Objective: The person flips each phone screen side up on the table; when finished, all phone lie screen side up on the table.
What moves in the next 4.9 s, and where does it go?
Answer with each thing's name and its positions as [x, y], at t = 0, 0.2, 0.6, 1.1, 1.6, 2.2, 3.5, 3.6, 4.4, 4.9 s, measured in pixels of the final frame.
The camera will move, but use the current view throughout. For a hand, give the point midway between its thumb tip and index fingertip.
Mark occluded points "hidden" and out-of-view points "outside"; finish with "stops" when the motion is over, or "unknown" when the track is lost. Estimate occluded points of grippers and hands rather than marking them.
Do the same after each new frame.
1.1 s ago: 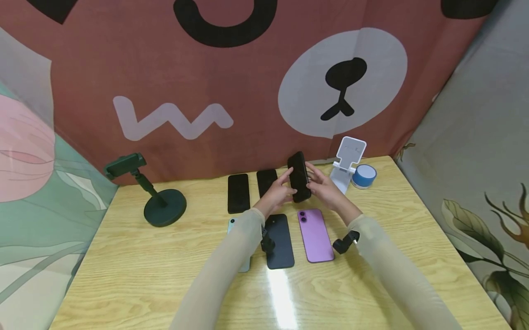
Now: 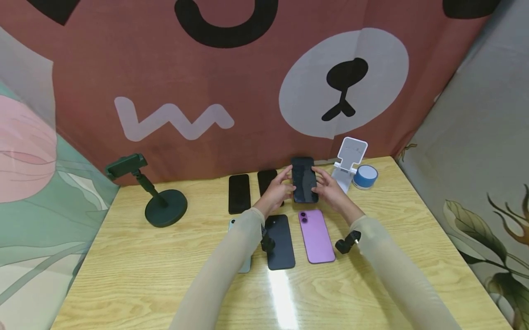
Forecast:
left hand: [297, 175] [297, 176] [300, 177] [301, 179] [300, 180] [300, 181] [300, 182] [299, 184] [257, 205] [229, 218]
right hand: [315, 178] [315, 178] [316, 178] [312, 179] [308, 178] [311, 178] [314, 176] [313, 176] [293, 194] [268, 213]

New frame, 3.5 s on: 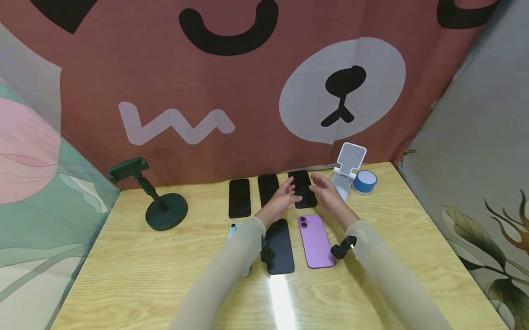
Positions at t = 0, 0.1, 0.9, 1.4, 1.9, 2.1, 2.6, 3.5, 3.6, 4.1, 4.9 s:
left hand: [299, 186] [299, 188] [257, 208] [229, 221] [222, 234] [226, 240] [229, 242] [226, 240] [225, 239] [225, 240] [227, 233]
right hand: [313, 180] [313, 180] [293, 198] [268, 216] [254, 230] [251, 236] [249, 238] [247, 233] [247, 233] [244, 237] [242, 238]

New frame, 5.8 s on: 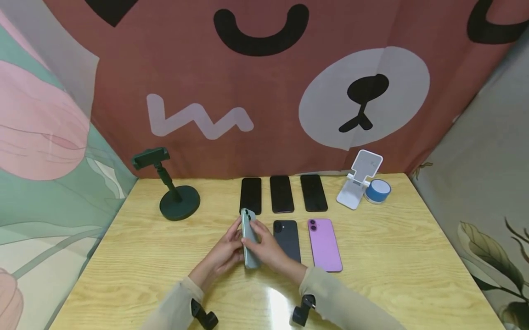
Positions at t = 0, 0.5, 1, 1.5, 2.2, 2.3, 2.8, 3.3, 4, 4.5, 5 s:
left hand: [246, 228] [248, 224] [248, 230] [242, 232] [242, 234] [242, 235] [242, 239] stops
right hand: [248, 228] [248, 224] [258, 226] [266, 227] [262, 232] [262, 233] [261, 237] stops

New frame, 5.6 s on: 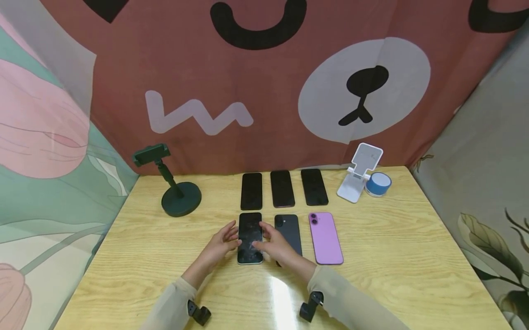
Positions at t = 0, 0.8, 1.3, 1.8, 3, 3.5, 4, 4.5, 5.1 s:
dark gray phone: [288, 239] [288, 239] [288, 239] [288, 239] [287, 236] [289, 232] [289, 229] stops
left hand: [240, 231] [252, 222] [272, 220] [280, 226] [285, 227] [280, 223] [279, 223] [279, 218] [286, 220]
right hand: [258, 233] [278, 217] [302, 215] [302, 225] [296, 226] [300, 224] [298, 222] [288, 227] [286, 226]

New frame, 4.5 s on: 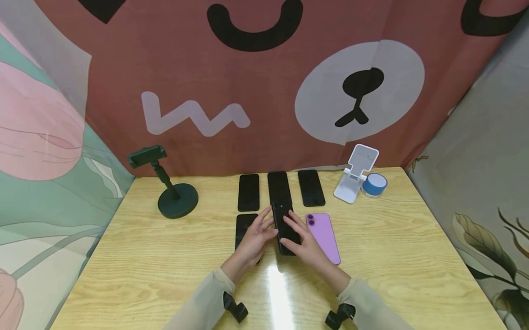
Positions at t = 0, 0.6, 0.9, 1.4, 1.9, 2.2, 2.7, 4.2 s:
right hand: [285, 228] [283, 226] [284, 224] [288, 225] [293, 224] [297, 225] [296, 226] [296, 229]

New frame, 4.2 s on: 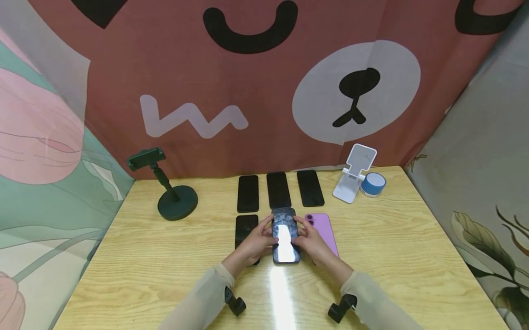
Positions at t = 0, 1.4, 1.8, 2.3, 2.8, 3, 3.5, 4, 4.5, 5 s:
left hand: [278, 228] [279, 228] [280, 230] [281, 230] [279, 230] [278, 230] [279, 225] [298, 215] [314, 224] [317, 230]
right hand: [295, 229] [292, 229] [291, 230] [291, 232] [292, 232] [292, 232] [299, 226] [315, 216] [335, 217] [338, 225]

